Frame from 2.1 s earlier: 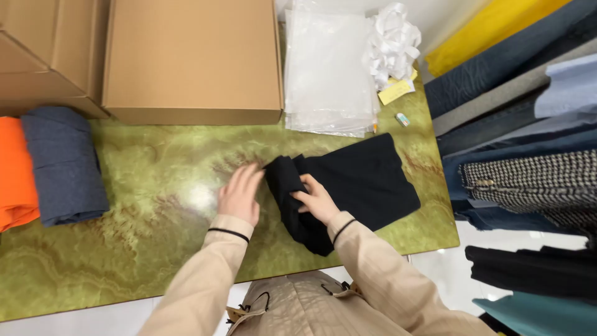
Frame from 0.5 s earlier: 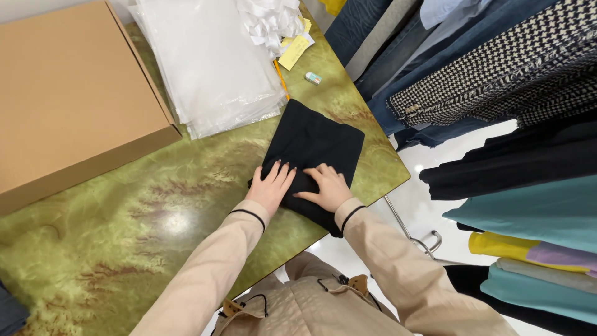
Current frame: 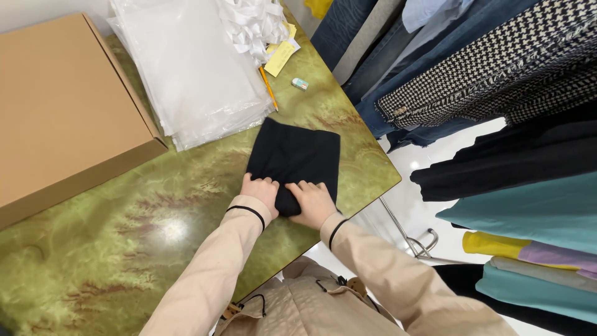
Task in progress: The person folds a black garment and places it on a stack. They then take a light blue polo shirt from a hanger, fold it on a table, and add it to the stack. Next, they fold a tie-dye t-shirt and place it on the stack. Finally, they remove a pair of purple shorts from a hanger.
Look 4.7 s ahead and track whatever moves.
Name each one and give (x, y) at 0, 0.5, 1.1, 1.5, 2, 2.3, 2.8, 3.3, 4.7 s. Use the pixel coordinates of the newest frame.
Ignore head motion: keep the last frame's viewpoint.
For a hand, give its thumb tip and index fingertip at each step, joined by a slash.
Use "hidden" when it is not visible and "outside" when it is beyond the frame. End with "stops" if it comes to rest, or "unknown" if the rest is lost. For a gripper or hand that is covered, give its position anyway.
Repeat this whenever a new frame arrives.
black garment: (294, 168) (289, 172) (291, 165) (288, 182) (288, 174) (289, 190) (283, 179) (263, 185) outside
left hand: (273, 211)/(274, 188) (270, 213)/(282, 182) (278, 207)/(283, 171) (274, 219)/(278, 183) (275, 195)/(284, 174) (270, 214)/(280, 188) (272, 202)/(267, 163) (270, 203)/(248, 206) outside
right hand: (293, 219)/(288, 187) (296, 217)/(286, 189) (295, 206)/(288, 176) (290, 216)/(281, 181) (294, 208)/(286, 178) (291, 217)/(288, 184) (285, 199)/(291, 171) (261, 200)/(275, 180) outside

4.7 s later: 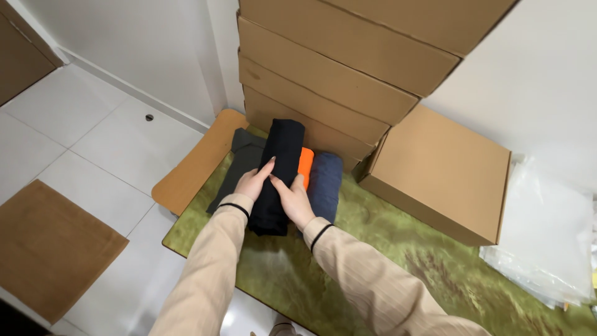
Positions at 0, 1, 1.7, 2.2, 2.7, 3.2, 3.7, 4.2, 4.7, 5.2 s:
black garment: (278, 174) (282, 155) (307, 256) hidden hidden hidden hidden hidden hidden hidden
left hand: (283, 162)/(269, 173) (297, 176)/(284, 144) outside/(498, 314) outside outside unknown
right hand: (267, 175)/(284, 175) (320, 206)/(322, 188) outside outside unknown

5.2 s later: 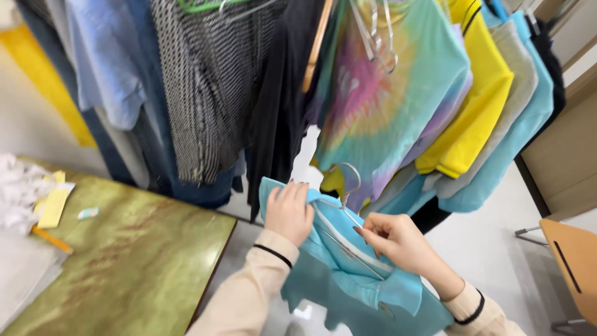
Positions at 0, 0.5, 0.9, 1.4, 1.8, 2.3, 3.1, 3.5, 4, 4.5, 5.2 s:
light blue polo shirt: (345, 275) (317, 307) (294, 305) (289, 283) (275, 257) (293, 218) (298, 191) (293, 193) (282, 226) (246, 254) (190, 312)
silver wire hanger: (350, 222) (313, 267) (290, 272) (311, 266) (387, 199) (442, 124) outside outside (387, 16) (387, 16) hidden
left hand: (308, 204)/(308, 184) (240, 234)/(242, 227) (226, 238)/(226, 237) (200, 223)/(202, 221) (268, 214)/(263, 214) (287, 194)/(286, 193) (291, 188)/(287, 189) (285, 186)/(284, 190) (267, 173)/(261, 180) (225, 211)/(220, 222) outside
right hand: (356, 229)/(377, 246) (330, 287)/(337, 297) (293, 276)/(308, 292) (314, 275)/(328, 287) (404, 205)/(408, 243) (433, 69)/(451, 96) outside outside outside (281, 274)/(264, 231) (218, 249)/(220, 246)

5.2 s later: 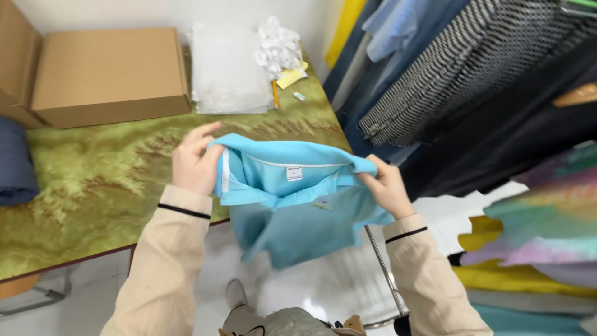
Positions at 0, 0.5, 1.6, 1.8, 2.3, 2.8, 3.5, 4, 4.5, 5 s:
light blue polo shirt: (294, 196) (249, 180) (159, 144) (159, 139) (188, 156) (200, 166) (196, 161) (191, 155) (138, 135) (123, 163)
left hand: (220, 144)/(223, 151) (189, 164)/(199, 160) (116, 169)/(105, 173) (98, 147)/(88, 146) (149, 147)/(133, 131) (141, 144)/(124, 133) (123, 155)/(102, 146) (125, 158)/(102, 150) (104, 186)/(89, 165) (80, 170)/(87, 175)
right hand: (356, 172)/(359, 172) (313, 122)/(314, 124) (249, 82)/(252, 85) (238, 74)/(244, 76) (221, 102)/(221, 92) (278, 117)/(279, 109) (284, 137)/(285, 135) (300, 116)/(300, 114) (196, 67)/(200, 74) (11, 144)/(18, 147)

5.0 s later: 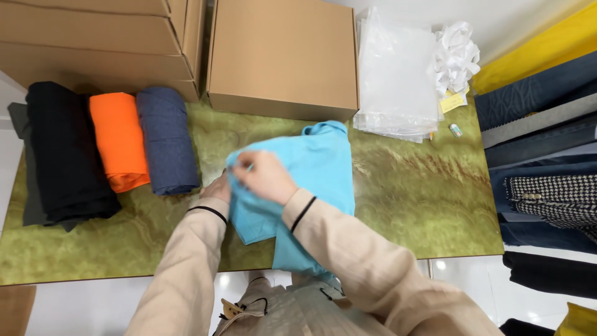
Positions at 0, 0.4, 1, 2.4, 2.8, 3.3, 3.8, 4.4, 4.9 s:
light blue polo shirt: (303, 191) (297, 198) (299, 198) (249, 181) (271, 182) (304, 148) (306, 158) (304, 162) (320, 181)
left hand: (236, 170)/(231, 168) (241, 180)/(231, 166) (247, 187)/(240, 184) (246, 179)/(252, 159) (262, 172)/(262, 159) (285, 151)/(288, 151) (263, 192)/(250, 174) (222, 198)/(210, 205) (232, 231)/(224, 232)
right hand: (235, 172)/(235, 173) (333, 164)/(346, 151) (340, 162)/(346, 149) (346, 230)/(355, 223) (394, 167)/(395, 163) (443, 144)/(445, 141) (422, 189)/(437, 182) (407, 186)/(415, 185) (419, 168)/(438, 160)

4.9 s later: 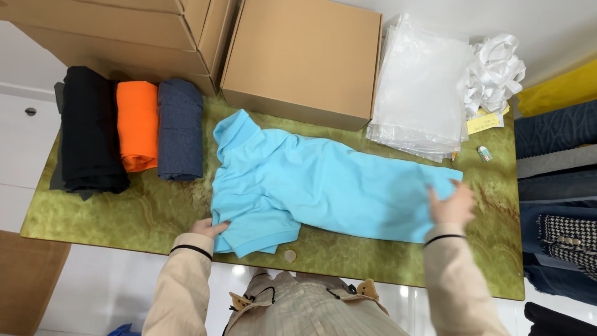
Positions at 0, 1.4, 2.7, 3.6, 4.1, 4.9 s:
light blue polo shirt: (322, 189) (331, 193) (366, 189) (369, 184) (388, 204) (407, 223)
left hand: (229, 224)/(223, 223) (244, 158)/(218, 162) (293, 158)/(279, 153) (288, 154)/(286, 154) (300, 197)/(290, 210) (303, 226)/(335, 193)
right hand: (430, 190)/(453, 184) (293, 237)/(281, 234) (326, 158)/(328, 156) (296, 171)/(306, 150) (299, 232)/(318, 198) (336, 239)/(343, 225)

